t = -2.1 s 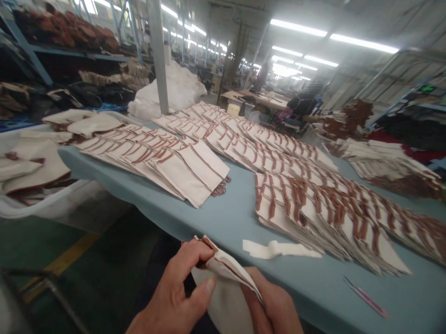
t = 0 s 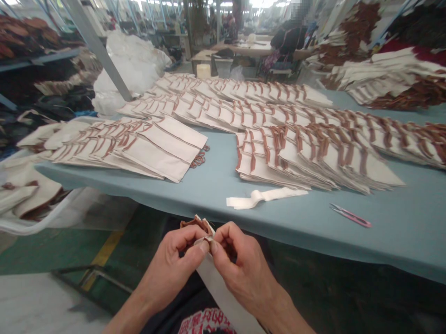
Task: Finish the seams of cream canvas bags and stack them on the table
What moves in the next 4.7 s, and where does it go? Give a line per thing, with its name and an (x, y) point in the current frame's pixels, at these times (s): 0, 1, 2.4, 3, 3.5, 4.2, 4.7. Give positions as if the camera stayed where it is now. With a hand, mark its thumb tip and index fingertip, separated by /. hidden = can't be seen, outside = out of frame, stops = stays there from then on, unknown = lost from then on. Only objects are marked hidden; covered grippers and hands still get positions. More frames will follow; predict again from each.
cream canvas bag with brown lining: (215, 276) (186, 239) (221, 271) (217, 270) (216, 264) (225, 262) (223, 261)
white fabric strip: (262, 196) (262, 196) (262, 196) (262, 195) (228, 196) (247, 189) (277, 184)
left hand: (210, 241)/(210, 259) (188, 234)/(185, 254) (206, 229)/(204, 246) (207, 231)/(206, 245) (223, 214)/(225, 201) (233, 215)/(232, 197) (228, 219)/(231, 198)
right hand: (213, 243)/(216, 253) (188, 246)/(195, 252) (223, 244)/(223, 253) (230, 197)/(230, 205) (224, 188)/(224, 196) (255, 178)/(252, 188) (329, 159)/(328, 162)

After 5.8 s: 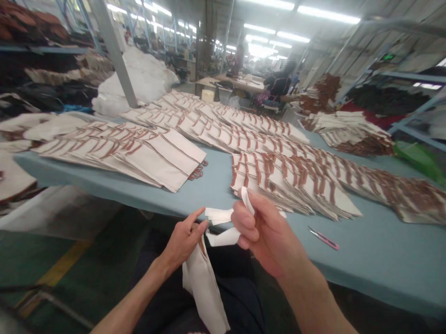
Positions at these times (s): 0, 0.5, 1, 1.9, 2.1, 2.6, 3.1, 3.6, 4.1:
cream canvas bag with brown lining: (203, 283) (194, 301) (194, 291) (200, 293) (201, 296) (194, 277) (191, 273) (189, 272) (188, 266)
white fabric strip: (229, 236) (198, 248) (194, 244) (215, 235) (212, 248) (206, 271) (203, 256) stops
left hand: (206, 221)/(205, 210) (203, 247)/(216, 237) (203, 243)/(211, 243) (194, 242)/(198, 248) (198, 267)/(188, 275) (197, 259)/(195, 279) (197, 248)/(197, 269) (187, 247)/(193, 265) (198, 259)/(200, 262)
right hand: (247, 189)/(252, 223) (217, 198)/(219, 218) (224, 245)/(228, 228) (228, 218)/(214, 235) (222, 231)/(214, 249) (210, 263)/(212, 285) (202, 253)/(207, 266) stops

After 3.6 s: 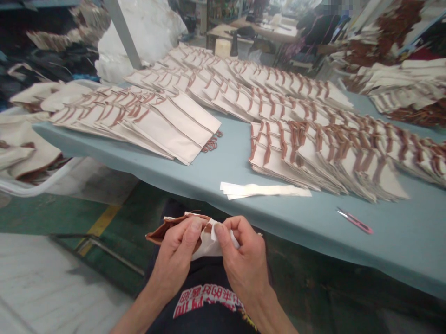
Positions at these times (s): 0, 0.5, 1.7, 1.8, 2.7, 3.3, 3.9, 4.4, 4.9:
cream canvas bag with brown lining: (205, 245) (203, 239) (205, 250) (205, 250) (208, 253) (207, 254) (208, 257) (209, 253) (209, 250)
white fabric strip: (220, 232) (219, 232) (221, 236) (221, 236) (224, 237) (224, 238) (225, 240) (225, 239) (222, 240)
left hand: (202, 221)/(209, 238) (214, 233)/(216, 235) (207, 226)/(213, 240) (207, 226)/(213, 240) (210, 230)/(214, 247) (209, 232)/(216, 243) (207, 232)/(207, 251) (211, 238)/(214, 242) (206, 240)/(214, 244)
right hand: (217, 224)/(221, 237) (217, 226)/(221, 238) (211, 232)/(217, 245) (211, 232)/(217, 245) (214, 234)/(220, 249) (213, 236)/(219, 250) (212, 237)/(218, 249) (213, 234)/(220, 245) (213, 235)/(218, 244)

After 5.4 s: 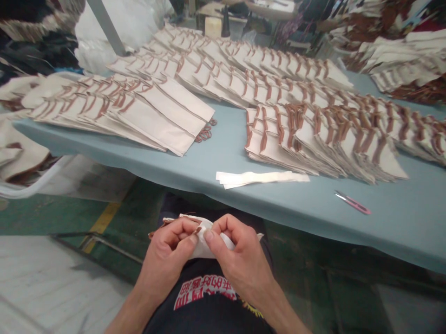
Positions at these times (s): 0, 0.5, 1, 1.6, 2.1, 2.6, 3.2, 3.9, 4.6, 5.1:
cream canvas bag with brown lining: (200, 246) (200, 241) (196, 232) (198, 247) (198, 258) (202, 245) (203, 262) (203, 273) (204, 268) (201, 267)
white fabric strip: (216, 236) (217, 233) (209, 242) (216, 263) (206, 273) (207, 253) (197, 256) (192, 287) (195, 278) (193, 278)
left hand: (199, 235)/(200, 242) (199, 235)/(200, 243) (197, 237)/(206, 242) (197, 227)/(207, 238) (203, 242)/(198, 261) (189, 216)/(186, 235) (191, 229)/(190, 252) (186, 240)/(177, 261) (186, 236)/(187, 248) (180, 245)/(198, 238)
right hand: (206, 231)/(213, 245) (208, 229)/(215, 244) (205, 226)/(209, 238) (204, 238)/(207, 231) (201, 260)/(203, 249) (228, 272)/(235, 289) (168, 275)/(177, 214) (175, 263)/(209, 246) (195, 242)/(204, 248) (192, 241)/(203, 247)

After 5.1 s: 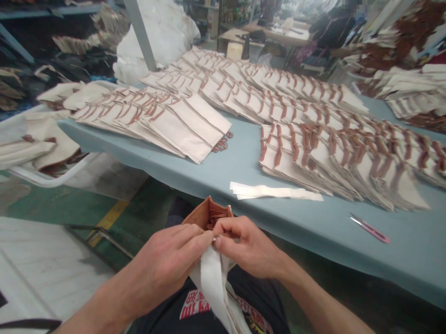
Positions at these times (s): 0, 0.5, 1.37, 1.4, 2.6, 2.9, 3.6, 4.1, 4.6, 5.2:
cream canvas bag with brown lining: (219, 271) (220, 273) (224, 273) (224, 273) (233, 281) (236, 287) (233, 281) (236, 295) (232, 302) (229, 292)
white fabric strip: (212, 281) (210, 280) (213, 273) (213, 275) (223, 286) (225, 298) (221, 295) (220, 305) (216, 303) (213, 295)
left hand: (200, 247)/(218, 243) (204, 249)/(221, 240) (208, 240)/(191, 246) (207, 241)/(191, 247) (226, 236)/(200, 256) (234, 256)/(204, 267) (232, 258)/(206, 260) (237, 284)/(209, 271) (211, 247)/(199, 264) (206, 237)/(191, 260)
right hand: (211, 245)/(220, 253) (215, 243)/(220, 246) (226, 242)/(223, 252) (226, 242)/(223, 252) (229, 249)/(227, 259) (228, 254)/(230, 265) (228, 237)/(241, 261) (219, 258)/(238, 277) (219, 269)/(242, 287) (225, 260)/(230, 275)

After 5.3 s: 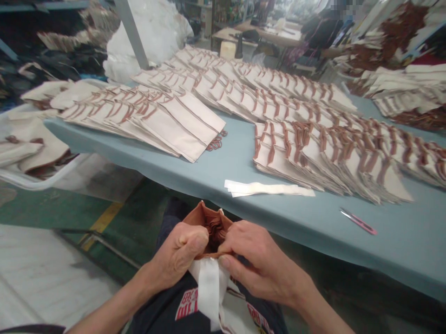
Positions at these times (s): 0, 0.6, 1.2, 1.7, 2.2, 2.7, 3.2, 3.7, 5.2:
cream canvas bag with brown lining: (223, 288) (226, 287) (231, 282) (226, 259) (224, 241) (228, 261) (232, 257) (228, 255) (221, 255)
white fabric strip: (208, 289) (209, 296) (227, 321) (236, 312) (249, 300) (223, 287) (220, 272) (203, 256) hidden
left hand: (205, 235)/(186, 258) (216, 260)/(192, 279) (210, 292)/(198, 309) (274, 326)/outside (252, 262)/(220, 283) (213, 256)/(192, 264) (216, 236)/(198, 254) (208, 219)/(193, 234) (223, 219)/(221, 232)
right hand: (221, 255)/(222, 270) (218, 256)/(220, 270) (232, 240)/(237, 256) (239, 230)/(238, 249) (237, 207)/(233, 231) (232, 199)/(232, 224) (244, 197)/(242, 221) (248, 201)/(238, 220) (235, 227)/(237, 230)

